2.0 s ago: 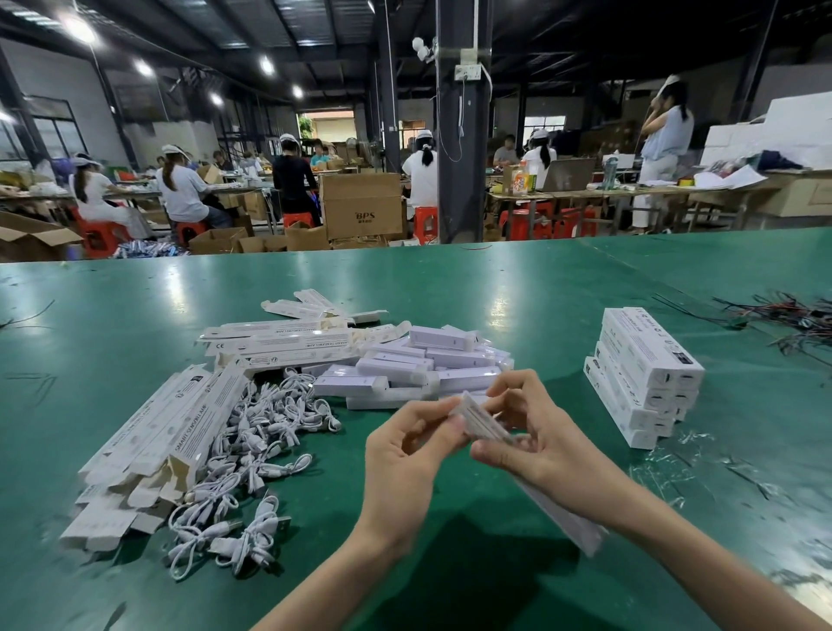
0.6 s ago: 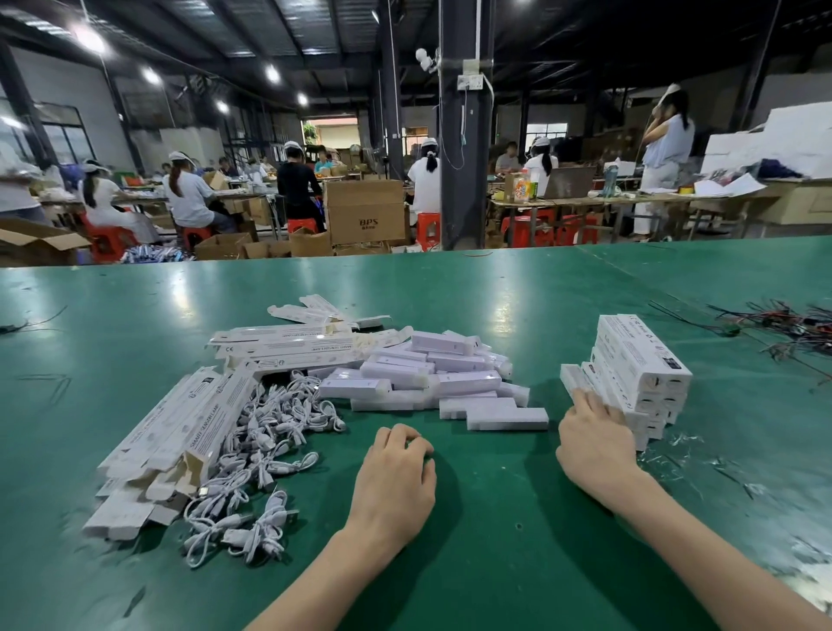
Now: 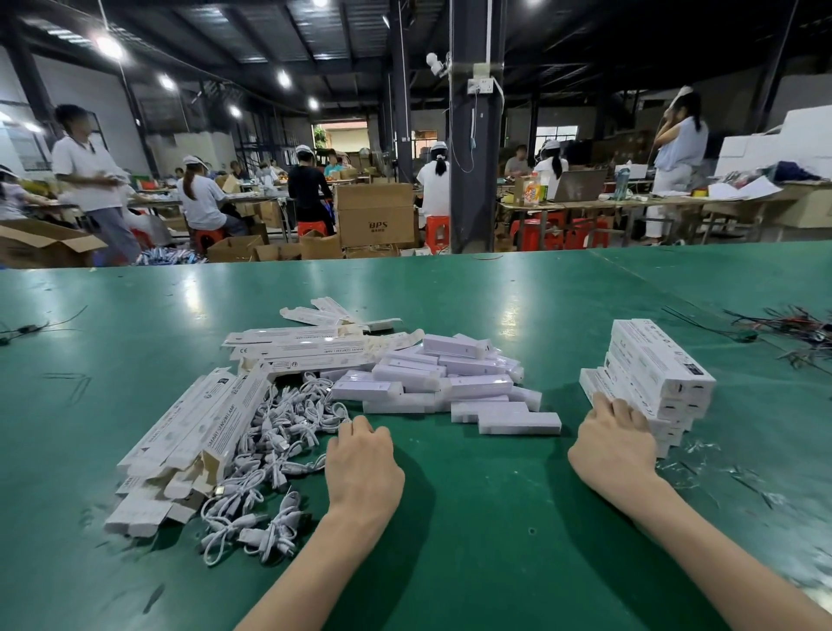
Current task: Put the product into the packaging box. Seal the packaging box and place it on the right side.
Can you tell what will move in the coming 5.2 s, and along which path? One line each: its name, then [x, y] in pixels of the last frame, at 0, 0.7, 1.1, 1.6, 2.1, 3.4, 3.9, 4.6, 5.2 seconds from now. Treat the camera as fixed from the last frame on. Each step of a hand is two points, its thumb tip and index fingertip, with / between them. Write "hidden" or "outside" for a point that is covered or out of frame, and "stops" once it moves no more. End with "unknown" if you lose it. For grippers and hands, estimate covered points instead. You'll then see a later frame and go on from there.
white packaging box: [601, 393] [597, 387] [602, 397] [610, 412] stops
white packaging box: [237, 416] [248, 387] [268, 341] [485, 450] [491, 475] [528, 510] [532, 516] [546, 527] [469, 397]
left hand: [373, 448]/[383, 432] [237, 428]/[219, 406] [259, 377]/[245, 360] [470, 449]/[473, 444] [488, 484]/[489, 465] [457, 424]/[465, 437] [459, 427]/[461, 432] [474, 443]/[464, 458] [409, 423]/[415, 427]
right hand: [590, 435]/[591, 417] [582, 438]/[576, 411] [586, 449]/[566, 404] [499, 420]/[474, 416] [483, 441]/[482, 413] [474, 464]/[462, 427] [471, 470]/[464, 425] [477, 474]/[470, 428] [508, 431]/[488, 378]

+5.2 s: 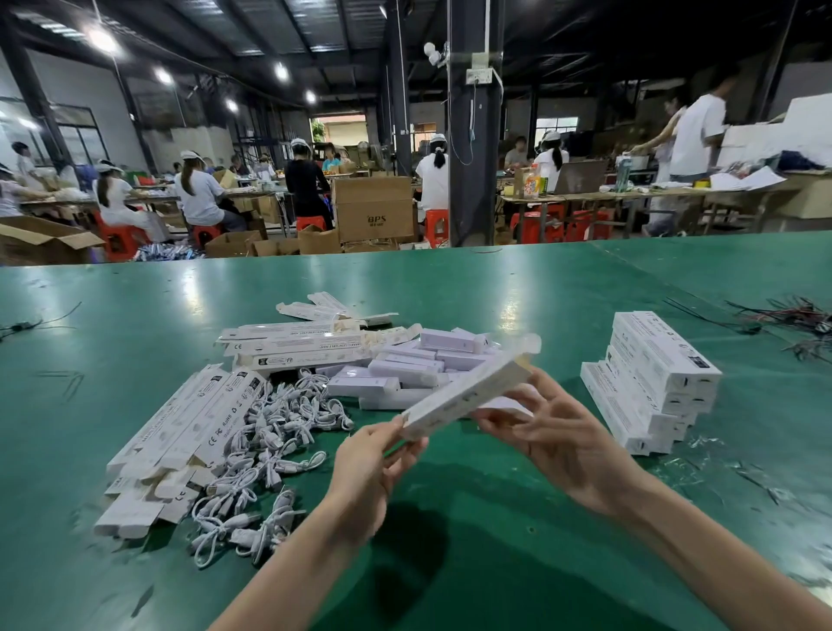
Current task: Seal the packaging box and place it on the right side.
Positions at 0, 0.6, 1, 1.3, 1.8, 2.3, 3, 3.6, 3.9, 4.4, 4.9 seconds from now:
white packaging box: [465, 393] [507, 377] [502, 396] [503, 403] [499, 428] [499, 430] [503, 436] [512, 443] [510, 447] [490, 412] [500, 407]
coiled white USB cable: [353, 443] [353, 443] [353, 443] [353, 443] [353, 443] [353, 443] [353, 443] [353, 443] [353, 443] [356, 430] [409, 377]
white light bar product: [363, 386] [387, 386] [392, 375] [374, 340] [403, 401] [406, 389] hidden hidden hidden hidden hidden
left hand: [405, 419]/[412, 423] [372, 388]/[384, 359] [385, 374]/[389, 358] [340, 324]/[332, 305] [382, 363]/[397, 360] [384, 373]/[378, 357] [451, 417]/[445, 407] [470, 457]/[471, 443] [474, 455]/[475, 448] [369, 437]/[340, 421] [387, 381]/[397, 364]
right hand: [506, 428]/[485, 373] [538, 426]/[508, 343] [554, 452]/[474, 379] [548, 457]/[467, 383] [545, 481]/[450, 419] [536, 477]/[446, 415] [527, 458]/[468, 401] [524, 478]/[455, 414] [519, 482]/[451, 420] [526, 452]/[482, 388] [542, 463]/[470, 402]

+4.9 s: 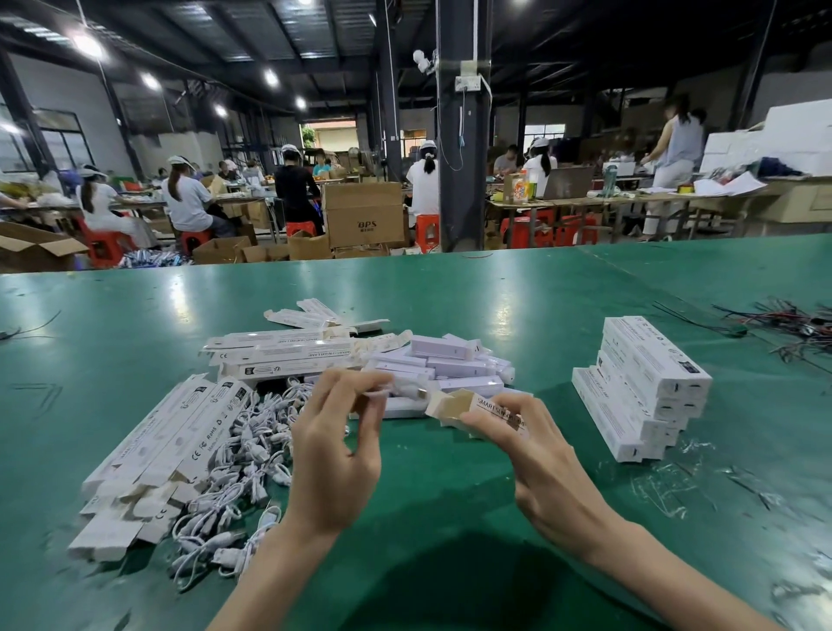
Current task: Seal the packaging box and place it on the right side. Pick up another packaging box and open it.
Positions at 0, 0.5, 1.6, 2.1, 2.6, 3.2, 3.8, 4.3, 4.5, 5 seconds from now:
white packaging box: [491, 415] [493, 425] [498, 438] [506, 440] [500, 436] [486, 441] [511, 448] [491, 392] [482, 402] [478, 421]
coiled white USB cable: [397, 390] [437, 420] [441, 423] [433, 429] [450, 429] [449, 440] [437, 433] [426, 420] [461, 444] [464, 456]
left hand: [376, 391]/[386, 374] [403, 416]/[425, 409] [448, 430]/[443, 427] [434, 445]/[431, 430] [451, 443]/[420, 409] [446, 454]/[456, 439] [442, 443]/[445, 438] [406, 416]/[416, 406] [442, 436]/[444, 424] [454, 448]/[446, 440]
right hand: [535, 472]/[461, 411] [541, 479]/[456, 417] [536, 472]/[450, 421] [534, 485]/[447, 426] [516, 473]/[457, 414] [510, 473]/[461, 404] [516, 485]/[461, 419] [516, 427]/[486, 377] [488, 445]/[455, 428] [457, 476]/[450, 438]

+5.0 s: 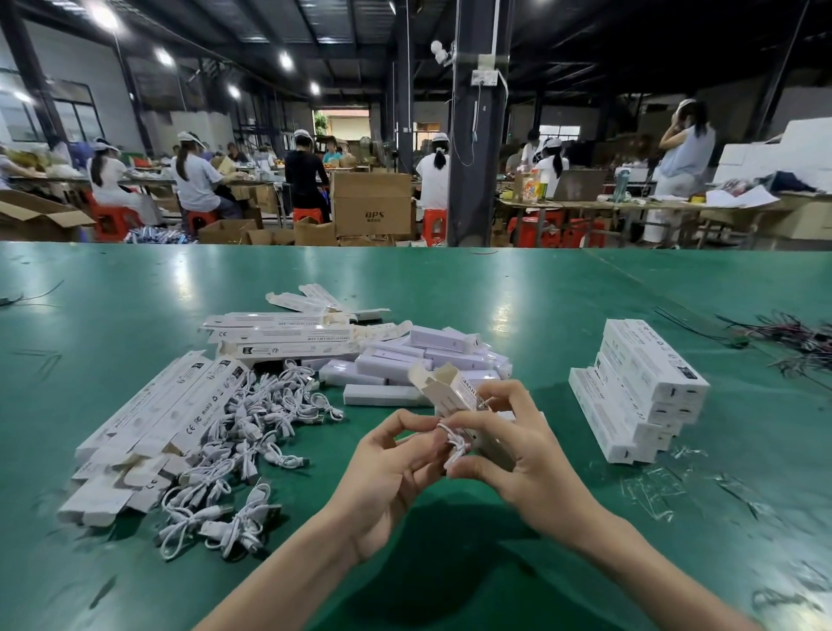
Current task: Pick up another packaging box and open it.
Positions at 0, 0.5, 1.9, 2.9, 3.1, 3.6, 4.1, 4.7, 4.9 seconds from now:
white packaging box: [471, 412] [483, 406] [485, 426] [487, 427] [487, 428] [485, 437] [481, 439] [470, 440] [468, 440]
coiled white USB cable: [454, 445] [461, 431] [435, 417] hidden hidden hidden hidden hidden hidden
left hand: [444, 437]/[437, 429] [455, 438]/[447, 433] [422, 414]/[426, 404] [459, 447]/[460, 430] [463, 463]/[442, 421] [453, 431]/[448, 413] [466, 430]/[457, 381] [461, 418]/[466, 395] [462, 419]/[468, 395]
right hand: [446, 465]/[441, 427] [465, 435]/[459, 414] [477, 450]/[451, 452] [485, 446]/[463, 453] [494, 451]/[470, 454] [460, 437]/[461, 385] [457, 437]/[468, 389] [453, 436]/[481, 386] [452, 436]/[479, 388]

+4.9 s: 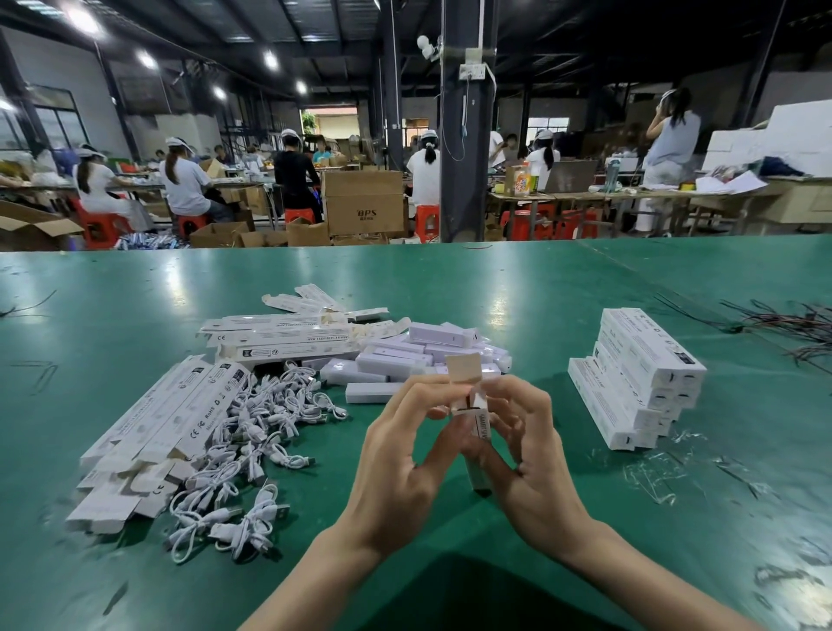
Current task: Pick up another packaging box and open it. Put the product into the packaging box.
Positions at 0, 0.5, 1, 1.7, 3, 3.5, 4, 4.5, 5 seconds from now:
white packaging box: [476, 432] [496, 428] [493, 425] [495, 423] [591, 376] [602, 392] stops
white packaging box: [283, 351] [283, 351] [283, 351] [283, 351] [283, 351] [306, 349] [323, 348] [332, 342] [324, 283]
left hand: [468, 412]/[473, 388] [446, 397]/[461, 388] [460, 410]/[464, 395] [467, 422]/[471, 411] [405, 405]/[419, 399] [280, 337]/[291, 319] [311, 343]/[308, 336] [319, 345]/[315, 341] [296, 292]/[306, 284]
right hand: [458, 428]/[483, 380] [468, 430]/[478, 384] [467, 433]/[486, 381] [467, 434]/[470, 386] [586, 410]/[590, 387] [524, 418]/[495, 403] [516, 430]/[494, 425] [507, 425]/[490, 428] [504, 424]/[481, 423]

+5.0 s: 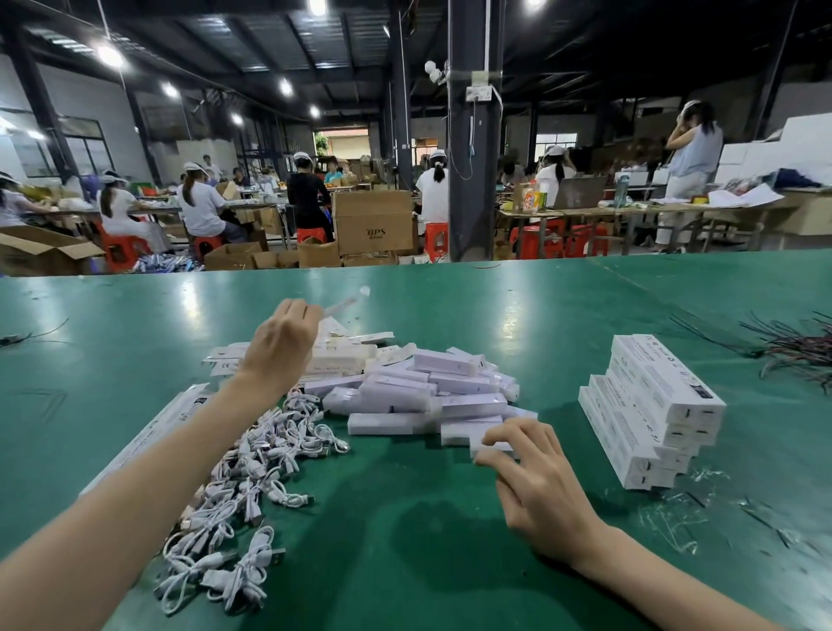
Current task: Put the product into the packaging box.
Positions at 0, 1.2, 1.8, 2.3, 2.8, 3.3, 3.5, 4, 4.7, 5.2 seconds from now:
white packaging box: [325, 315] [441, 395] [429, 405] [460, 494] [480, 518] [485, 502] [486, 505] [485, 505] [489, 497] [433, 408]
left hand: [298, 322]/[309, 314] [455, 422]/[437, 386] [431, 405]/[394, 347] [434, 422]/[431, 388] [408, 398]/[405, 403] [409, 406]/[420, 398] [415, 406]/[420, 404] [417, 415]/[421, 417] [415, 415]/[419, 400] [391, 425]/[398, 424]
right hand: [509, 462]/[486, 460] [464, 434]/[457, 372] [427, 434]/[427, 367] [436, 423]/[429, 379] [439, 445]/[426, 402] [440, 439]/[432, 397] [440, 441]/[431, 404] [440, 444]/[434, 402] [443, 432]/[429, 407] [437, 416]/[430, 403]

